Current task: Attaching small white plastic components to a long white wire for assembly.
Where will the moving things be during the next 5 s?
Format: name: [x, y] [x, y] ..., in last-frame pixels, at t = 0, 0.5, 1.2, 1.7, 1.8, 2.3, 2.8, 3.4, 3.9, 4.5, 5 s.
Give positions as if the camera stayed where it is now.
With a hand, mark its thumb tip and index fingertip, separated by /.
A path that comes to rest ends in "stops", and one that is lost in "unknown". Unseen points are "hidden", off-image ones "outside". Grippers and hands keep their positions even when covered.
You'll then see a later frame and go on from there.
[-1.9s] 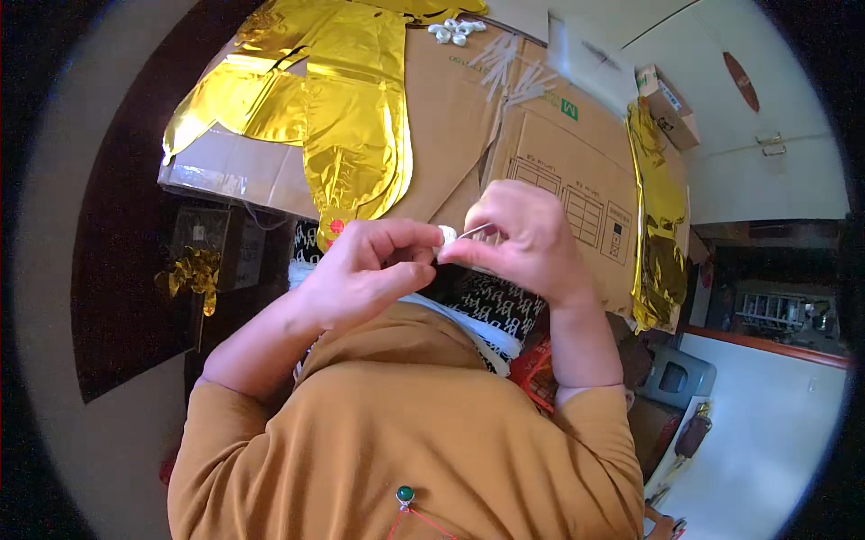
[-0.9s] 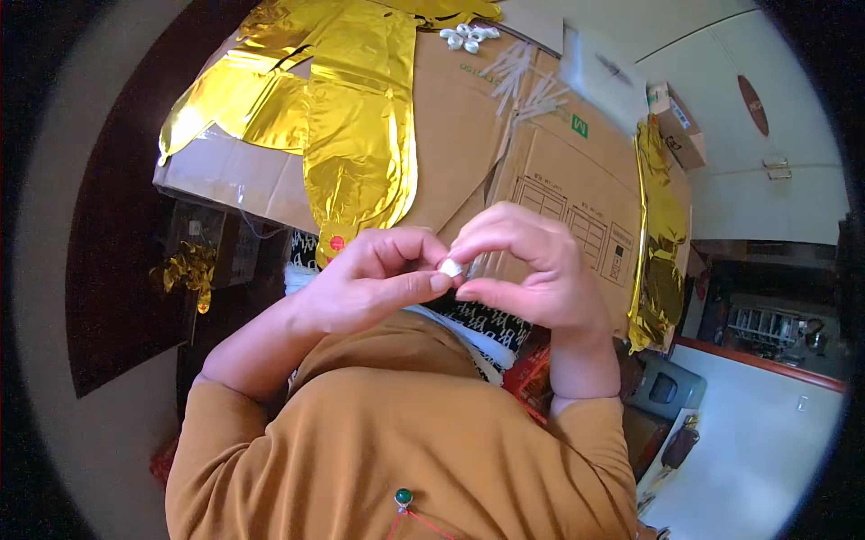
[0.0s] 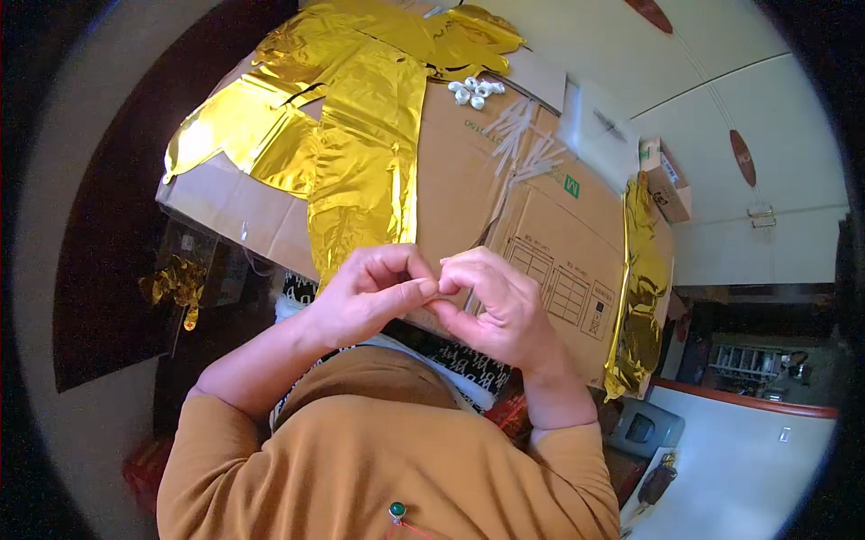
small white ribbon coil: [436, 313] [431, 304] [479, 99] hidden hidden hidden hidden hidden hidden hidden hidden
thin white ribbon strand: hidden hidden hidden hidden hidden hidden hidden [372, 333] [375, 321] [387, 362] [429, 410]
left hand: [430, 290]/[430, 299] [418, 309]/[427, 304] [433, 108]/[435, 79] [478, 96]/[480, 82] [481, 96]/[481, 79] [364, 296]/[370, 282] [360, 339]/[358, 333] [361, 326]/[359, 326] [366, 326]/[365, 315] [368, 376]/[369, 373] [399, 411]/[399, 412]
right hand: [437, 301]/[448, 280] [436, 307]/[446, 295] [479, 106]/[486, 107] [506, 95]/[509, 95] [508, 91]/[511, 88] [491, 306]/[491, 303] [404, 348]/[406, 343] [382, 340]/[384, 336] [381, 330]/[384, 327] [396, 377]/[386, 379] [441, 404]/[443, 405]

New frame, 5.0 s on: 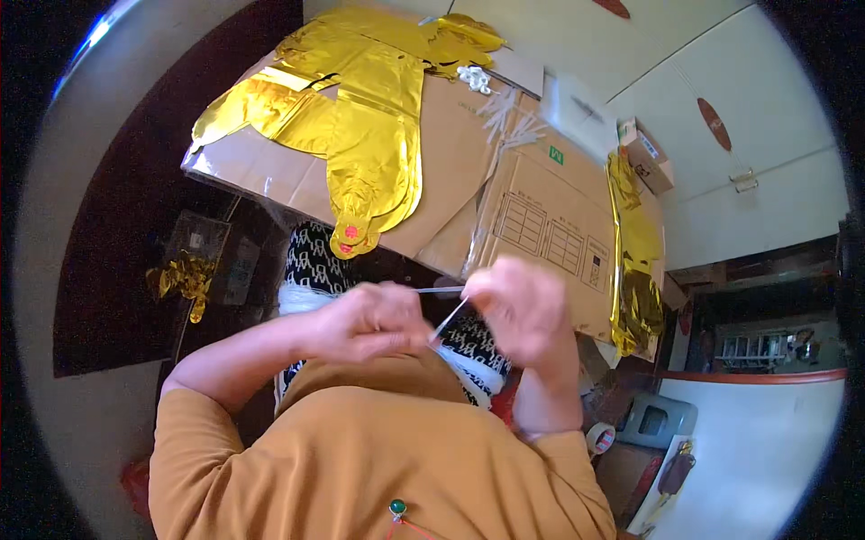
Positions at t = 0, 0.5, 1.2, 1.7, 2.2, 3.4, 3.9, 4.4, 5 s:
thin white ribbon strand: [447, 316] [427, 279] [429, 269] [444, 273] [457, 259] [477, 285] [477, 265] [470, 241] [485, 264]
left hand: [417, 320]/[417, 324] [412, 265]/[423, 263] [435, 252]/[435, 256] [441, 284]/[446, 287] [431, 267]/[439, 267] [451, 267]/[457, 277] [455, 259]/[462, 268] [456, 244]/[463, 250] [465, 256]/[475, 255]
right hand: [459, 306]/[461, 306] [442, 332]/[443, 330] [457, 306]/[458, 307] [470, 256]/[470, 259] [470, 268]/[474, 280] [477, 242]/[473, 251] [483, 243]/[478, 253] [472, 253]/[474, 258] [485, 233]/[489, 237]

